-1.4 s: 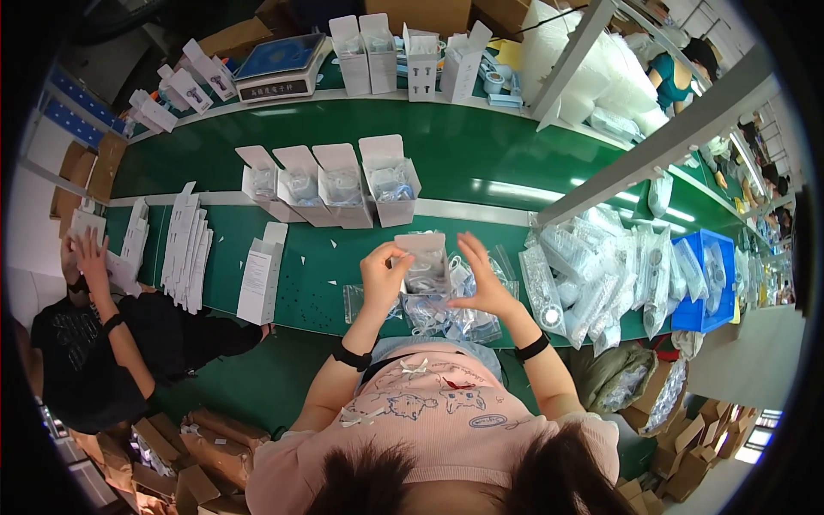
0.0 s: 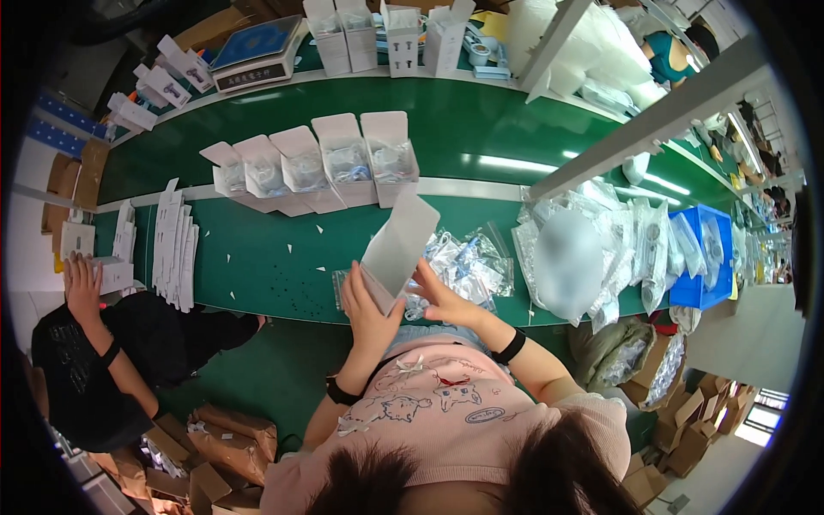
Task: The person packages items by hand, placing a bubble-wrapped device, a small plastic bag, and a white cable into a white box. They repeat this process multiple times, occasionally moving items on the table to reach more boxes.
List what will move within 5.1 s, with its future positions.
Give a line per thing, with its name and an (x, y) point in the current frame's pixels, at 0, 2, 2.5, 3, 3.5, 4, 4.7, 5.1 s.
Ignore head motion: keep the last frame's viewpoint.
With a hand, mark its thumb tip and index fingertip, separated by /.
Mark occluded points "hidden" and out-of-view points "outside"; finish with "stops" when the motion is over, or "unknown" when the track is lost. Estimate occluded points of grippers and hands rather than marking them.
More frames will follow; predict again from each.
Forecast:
white cardboard box: (395, 255) (442, 259) (419, 278) (361, 239) (363, 240) (335, 231) stops
white cardboard box: hidden (277, 257) (277, 257) (277, 257) (277, 257) (271, 250) (397, 254) (433, 260)
bubble-wrapped device: hidden (561, 255) (422, 258) (365, 235) hidden hidden hidden hidden
bubble-wrapped device: hidden (577, 138) (577, 138) (577, 138) (577, 138) (577, 138) (577, 138) (557, 109)
small plastic accessory bag: hidden hidden hidden (484, 225) (365, 247) (316, 238) stops
left hand: (396, 300)/(349, 263) (434, 277)/(402, 245) (433, 291)/(408, 268) (369, 256)/(336, 238) (349, 237)/(338, 240) (286, 254)/(255, 241) (399, 318)/(353, 288) (437, 281)/(420, 241)
right hand: (421, 297)/(412, 251) (562, 243)/(583, 216) (439, 274)/(435, 250) (487, 216)/(490, 202) (388, 246)/(380, 242) (392, 267)/(390, 217) (420, 223)/(419, 197) (500, 118)/(514, 104)

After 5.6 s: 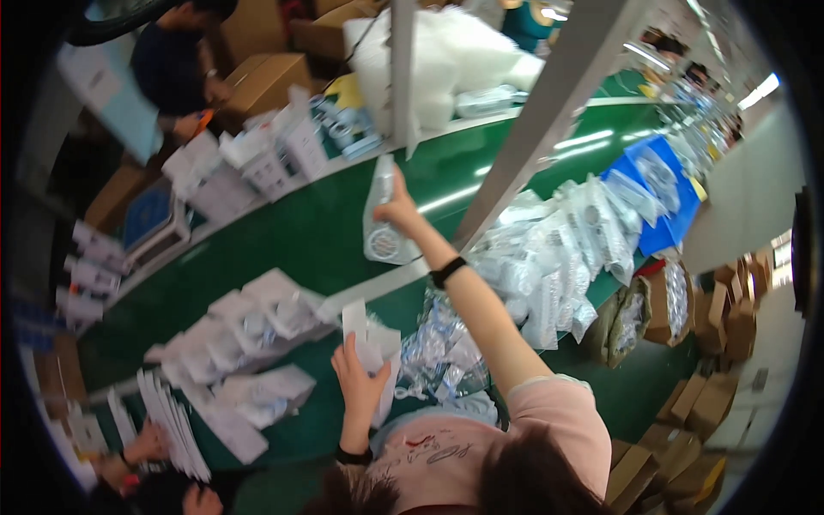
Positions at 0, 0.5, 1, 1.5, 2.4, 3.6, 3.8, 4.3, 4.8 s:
white cardboard box: (373, 360) (366, 365) (368, 367) (360, 387) (356, 396) (266, 385) (260, 405) stops
white cardboard box: (233, 429) (233, 429) (233, 429) (233, 429) (233, 429) (266, 453) (337, 395) (383, 357) (350, 385)
bubble-wrapped device: (385, 216) (414, 408) (382, 453) (364, 425) (351, 421) (260, 388) (256, 405) stops
bubble-wrapped device: hidden hidden hidden hidden hidden hidden (490, 293) (480, 266) (460, 269)
small plastic accessory bag: hidden hidden hidden (446, 301) (375, 370) hidden hidden hidden hidden
left hand: (385, 365)/(353, 334) (392, 372)/(352, 362) (392, 375)/(348, 375) (367, 385)/(350, 379) (384, 394)/(352, 381) (325, 458)/(269, 470) (384, 425)/(321, 413) (379, 375)/(352, 344) (388, 380)/(386, 345)
right hand: (379, 215)/(394, 165) (443, 300)/(446, 265) (392, 366)/(384, 347) (446, 301)/(452, 294) (399, 392)/(378, 338) (301, 400)/(284, 349) (376, 390)/(345, 356) (480, 268)/(481, 253) (472, 280)/(471, 248)

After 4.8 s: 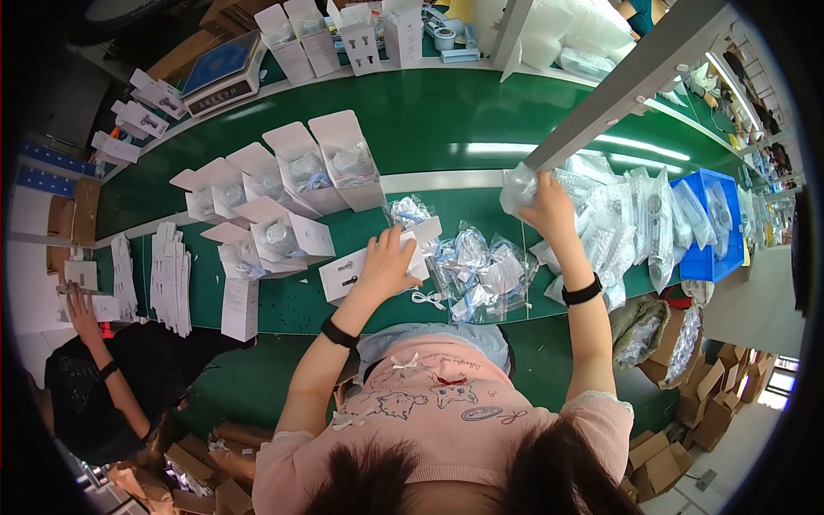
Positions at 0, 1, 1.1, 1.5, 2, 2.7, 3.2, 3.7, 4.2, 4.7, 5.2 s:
white cardboard box: (373, 267) (412, 240) (415, 239) (406, 237) (402, 235) (322, 220) (305, 217) stops
white cardboard box: (239, 308) (239, 308) (239, 308) (239, 308) (239, 308) (246, 308) (315, 284) (491, 260) (410, 233) (427, 240) (430, 237)
bubble-wrapped device: (521, 192) (418, 254) (421, 254) (408, 252) (398, 240) (318, 223) hidden hidden hidden hidden hidden
bubble-wrapped device: hidden hidden hidden hidden hidden hidden hidden (595, 268) (585, 251) (583, 255) (460, 245)
small plastic accessory bag: hidden (471, 247) (470, 243) (476, 227) (413, 254) (331, 234) hidden hidden hidden hidden hidden
left hand: (411, 278)/(424, 239) (421, 268)/(387, 243) (420, 265)/(395, 240) (393, 247)/(382, 249) (380, 244)/(371, 244) (256, 309)/(235, 291) (331, 341)/(301, 323) (473, 322)/(460, 237) (425, 267)/(387, 221) (434, 268)/(403, 227) (441, 269)/(404, 238)
right hand: (528, 209)/(538, 178) (470, 231)/(472, 209) (471, 242)/(470, 223) (485, 230)/(497, 217) (419, 275)/(414, 230) (336, 255)/(346, 205) (391, 291)/(377, 227) (529, 262)/(514, 230) (576, 245)/(596, 231) (610, 251)/(631, 246) (453, 242)/(461, 213)

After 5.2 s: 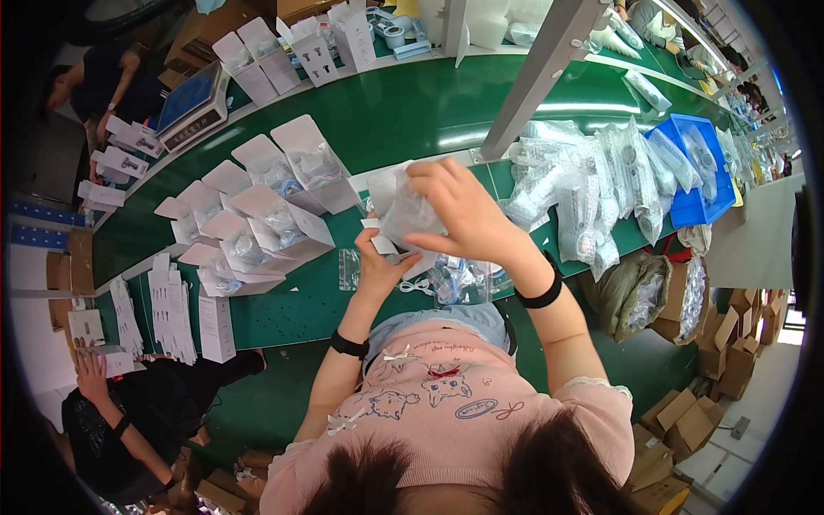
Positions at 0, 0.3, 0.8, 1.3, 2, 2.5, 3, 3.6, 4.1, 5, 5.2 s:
white cardboard box: (402, 221) (410, 229) (400, 238) (395, 227) (405, 241) (334, 211) (313, 218) (303, 221) stops
white cardboard box: (216, 328) (216, 328) (216, 328) (216, 328) (216, 328) (216, 326) (229, 334) (297, 268) (422, 221) (429, 226) (405, 206)
bubble-wrapped device: (412, 210) (412, 236) (402, 242) hidden hidden hidden hidden hidden hidden hidden hidden
bubble-wrapped device: hidden hidden hidden hidden hidden hidden hidden hidden (577, 191) (434, 194) (411, 213)
small plastic accessory bag: hidden hidden (484, 233) (420, 247) (411, 247) (346, 221) (322, 225) hidden hidden hidden hidden
left hand: (422, 255)/(379, 229) (430, 265)/(390, 241) (398, 247)/(384, 244) (390, 238)/(380, 237) (393, 243)/(386, 244) (221, 322)/(195, 321) (243, 336)/(207, 321) (339, 314)/(267, 302) (440, 269)/(408, 202) (446, 253)/(405, 226) (427, 240)/(383, 219)
right hand: (419, 218)/(420, 188) (437, 237)/(434, 213) (483, 227)/(482, 214) (444, 237)/(442, 236) (422, 270)/(418, 215) (352, 244)/(351, 193) (332, 248)/(334, 200) (418, 237)/(414, 191) (556, 207)/(577, 179) (442, 203)/(459, 166) (457, 224)/(462, 200)

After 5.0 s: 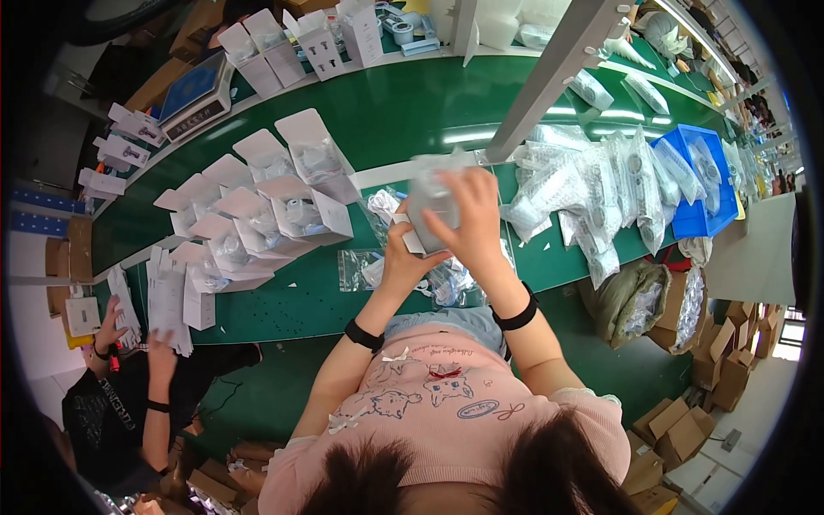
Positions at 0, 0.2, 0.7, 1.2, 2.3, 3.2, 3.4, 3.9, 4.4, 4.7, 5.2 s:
white cardboard box: (430, 227) (408, 205) (444, 182) (447, 175) (397, 175) (345, 206) (315, 206) stops
white cardboard box: (198, 306) (198, 306) (198, 306) (198, 306) (198, 306) (231, 328) (185, 350) (375, 199) (425, 208) (423, 190) (407, 205)
bubble-wrapped device: (436, 196) (413, 213) (442, 192) hidden hidden hidden hidden hidden hidden hidden hidden
bubble-wrapped device: (588, 89) (588, 89) (588, 89) (588, 89) (588, 89) (588, 89) (588, 89) (588, 89) (466, 89) (421, 76) (427, 156)
small plastic accessory bag: hidden hidden (466, 229) (445, 186) (405, 186) (354, 217) (328, 219) hidden hidden hidden hidden
left hand: (446, 254)/(406, 226) (428, 241)/(384, 218) (445, 215)/(418, 181) (431, 182)/(423, 176) (405, 281)/(401, 260) (242, 337)/(207, 327) (229, 347)/(186, 365) (410, 264)/(343, 221) (441, 261)/(414, 219) (441, 242)/(412, 209) (440, 239)/(400, 217)
right hand: (445, 205)/(464, 169) (458, 226)/(465, 202) (477, 227)/(486, 210) (479, 195)/(476, 187) (404, 214)/(413, 168) (360, 242)/(366, 185) (374, 264)/(382, 186) (440, 243)/(394, 183) (457, 84)/(464, 63) (415, 69)/(423, 34) (435, 171)/(477, 129)

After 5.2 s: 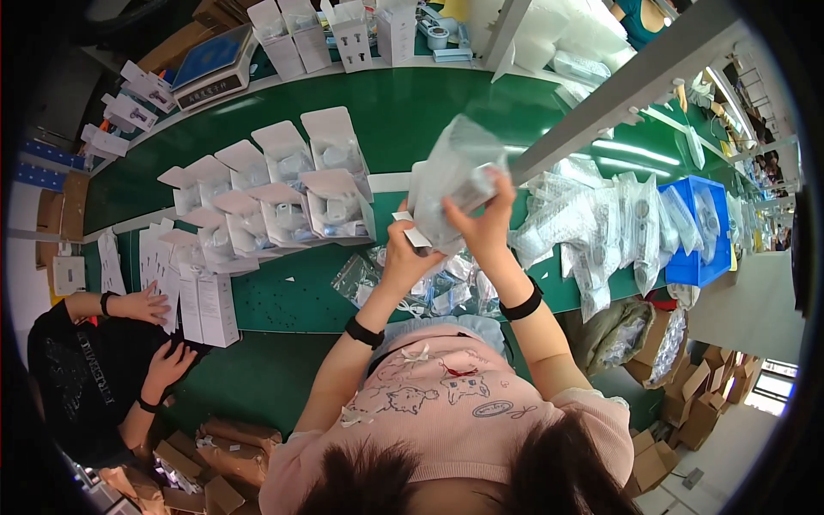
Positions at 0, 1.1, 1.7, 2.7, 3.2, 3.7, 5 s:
white cardboard box: (424, 224) (416, 204) (420, 202) (370, 211) (376, 217) (376, 217) hidden
white cardboard box: (219, 310) (219, 310) (219, 310) (214, 312) (203, 359) (288, 285) (491, 211)
bubble-wrapped device: (456, 183) (412, 212) (415, 211) (369, 217) (376, 219) (376, 219) hidden
bubble-wrapped device: (582, 106) (582, 106) (582, 106) (582, 106) (507, 96) (459, 111) (550, 213)
small plastic accessory bag: hidden (459, 239) (431, 222) (373, 226) (380, 227) (380, 227) hidden
left hand: (447, 257)/(411, 230) (421, 216)/(414, 204) (421, 220)/(420, 208) (224, 315)/(197, 306) (219, 362)/(176, 381) (319, 320)/(271, 297) (483, 252)/(477, 209)
right hand: (458, 196)/(506, 161) (471, 251)/(474, 229) (448, 241)/(438, 203) (387, 247)/(394, 186) (481, 81)/(493, 69) (451, 116)/(464, 94) (575, 212)/(604, 193)

